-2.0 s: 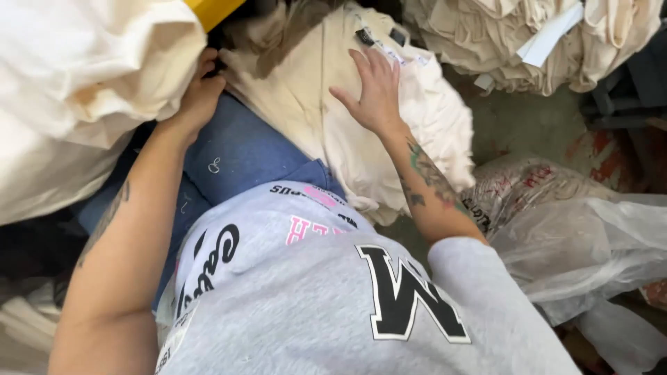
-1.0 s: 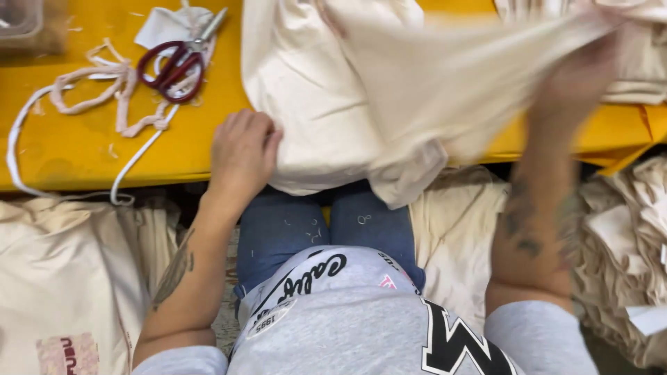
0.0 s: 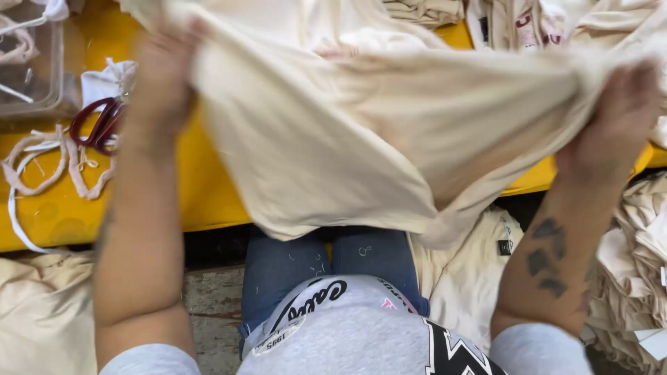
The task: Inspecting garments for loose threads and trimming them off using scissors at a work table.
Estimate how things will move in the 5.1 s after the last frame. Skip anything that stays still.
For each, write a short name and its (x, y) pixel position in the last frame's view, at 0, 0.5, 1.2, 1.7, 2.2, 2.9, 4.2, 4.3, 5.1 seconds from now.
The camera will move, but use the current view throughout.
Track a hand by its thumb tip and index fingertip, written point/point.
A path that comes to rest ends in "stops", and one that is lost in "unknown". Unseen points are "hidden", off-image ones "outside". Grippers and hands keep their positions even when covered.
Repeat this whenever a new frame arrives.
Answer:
cream T-shirt: (380, 125) (330, 91) (339, 105) (342, 99) (331, 104) (339, 74) (313, 77) (309, 76) (331, 77)
left hand: (205, 23)/(211, 14) (204, 137)/(198, 97) (284, 175)/(281, 145) (191, 111)/(164, 88) (156, 96)/(159, 90) (123, 130)/(106, 115) (119, 150)/(136, 123) (118, 152)/(136, 124) (139, 162)/(145, 138)
right hand: (624, 70)/(635, 49) (491, 82)/(494, 60) (492, 142)/(493, 135) (476, 144)/(483, 133) (504, 145)/(502, 138) (522, 36)/(520, 27) (320, 115)/(314, 98) (308, 112)/(299, 97) (282, 104)/(290, 96)

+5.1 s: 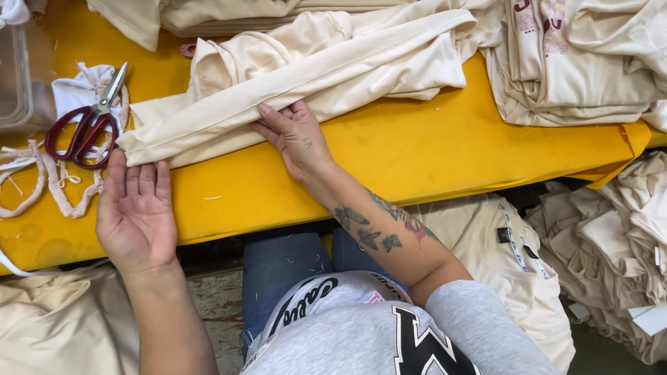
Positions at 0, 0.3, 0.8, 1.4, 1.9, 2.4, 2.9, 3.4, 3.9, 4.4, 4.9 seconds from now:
cream T-shirt: (313, 75) (305, 75) (304, 78) (320, 76) (325, 75) stops
red-handled scissors: (92, 122) (92, 122) (94, 121) (158, 115) (199, 125) (203, 123) (203, 122) (202, 122) (206, 117) (210, 115) (215, 110)
left hand: (111, 180)/(117, 152) (50, 170)/(43, 160) (100, 142)/(70, 141) (142, 152)/(143, 104) (161, 143)/(185, 105) (165, 148)/(190, 105) (169, 144)/(189, 113) (166, 139)/(182, 116) (170, 138)/(191, 106) (174, 132)/(192, 108) (180, 126)/(200, 106)
right hand: (262, 107)/(271, 97) (264, 111)/(269, 100) (264, 112)/(269, 98) (261, 114)/(264, 102) (259, 113)/(261, 103) (261, 113)/(263, 102) (260, 114)/(266, 102) (261, 109)/(268, 98) (266, 106)/(274, 95) (267, 102)/(274, 92) (280, 99)/(285, 88)

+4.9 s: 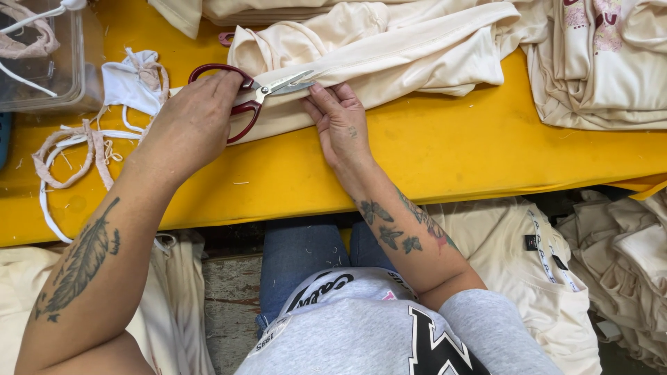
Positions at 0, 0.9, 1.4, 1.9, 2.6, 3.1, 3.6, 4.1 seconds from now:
cream T-shirt: (363, 63) (364, 59) (361, 59) (359, 60) (355, 59) (335, 72) (335, 78) (341, 93)
red-handled scissors: (251, 96) (260, 91) (267, 89) (270, 87) (307, 98) (104, 115) (114, 103) (197, 151)
left hand: (218, 110)/(237, 92) (225, 110)/(242, 84) (233, 108)/(251, 80) (237, 110)/(255, 77) (286, 113)/(292, 92) (130, 121)/(112, 111) (123, 117)/(107, 99) (204, 161)/(189, 130)
right hand: (314, 88)/(319, 77) (325, 76)/(331, 66) (321, 79)/(329, 68) (315, 84)/(328, 69) (356, 54)/(352, 52) (515, 57)/(494, 34) (472, 80)/(461, 63) (388, 149)/(387, 126)

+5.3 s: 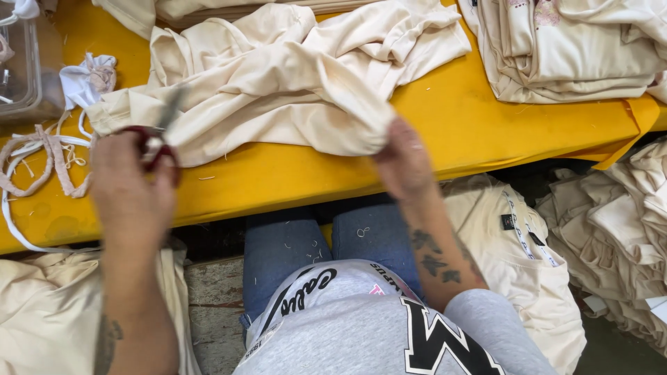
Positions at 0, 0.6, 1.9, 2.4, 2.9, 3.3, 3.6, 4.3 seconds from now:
cream T-shirt: (287, 81) (297, 99) (392, 107) (361, 41) (347, 74) (361, 87) (335, 103) (317, 112)
red-handled scissors: (154, 138) (57, 166) stops
left hand: (162, 157)/(140, 140) (134, 138)/(122, 115) (468, 82)/(455, 40) unknown
right hand: (393, 121)/(367, 101) (473, 112)/(490, 116) (319, 189)/(274, 199) (541, 34)/(538, 5) (591, 15)/outside (567, 7)/outside (458, 33)/(465, 11) (439, 51)/(459, 25)

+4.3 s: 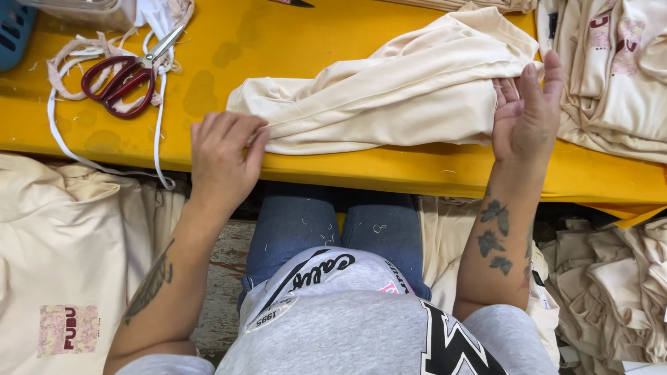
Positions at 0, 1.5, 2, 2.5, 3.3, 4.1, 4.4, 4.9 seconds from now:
cream T-shirt: (391, 96) (411, 89) (423, 91) (420, 90) (417, 92) (419, 90) stops
red-handled scissors: (130, 75) (96, 46) (274, 103) (295, 114) (308, 110) (309, 110) (310, 107) (330, 102)
left hand: (270, 135)/(266, 128) (110, 77)/(97, 59) (263, 130)/(265, 89) (273, 139)/(286, 99) (282, 130)/(300, 94) (281, 124)/(299, 103) (283, 124)/(300, 98) (302, 123)/(323, 88)
right hand: (528, 68)/(547, 50) (404, 113)/(395, 95) (373, 107)/(377, 92) (357, 102)/(373, 87) (357, 110)/(365, 98) (367, 107)/(371, 97) (392, 93)/(399, 84) (385, 100)/(395, 89)

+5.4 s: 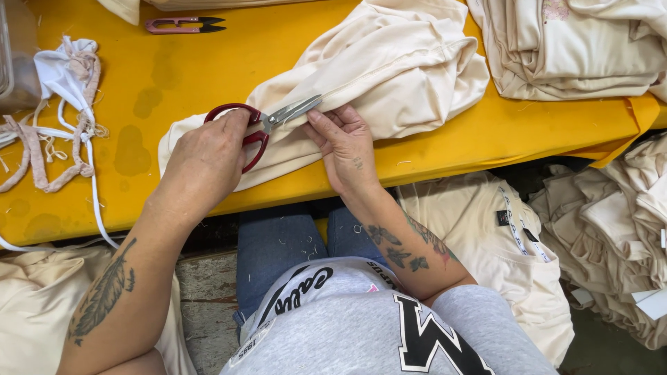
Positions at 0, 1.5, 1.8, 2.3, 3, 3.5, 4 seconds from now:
red-handled scissors: (261, 126) (244, 116) (282, 112) (311, 104) (317, 101) (318, 99) (334, 95)
left hand: (235, 151)/(247, 119) (241, 148)/(232, 109) (265, 139)/(271, 105) (292, 125)/(299, 97) (292, 121)/(299, 103) (295, 119)/(302, 94) (311, 114)/(319, 96)
right hand: (307, 112)/(317, 98) (354, 98)/(362, 80) (365, 91)/(369, 81) (366, 94)/(374, 80) (370, 94)/(378, 80) (393, 81)/(399, 70) (388, 86)/(397, 72)

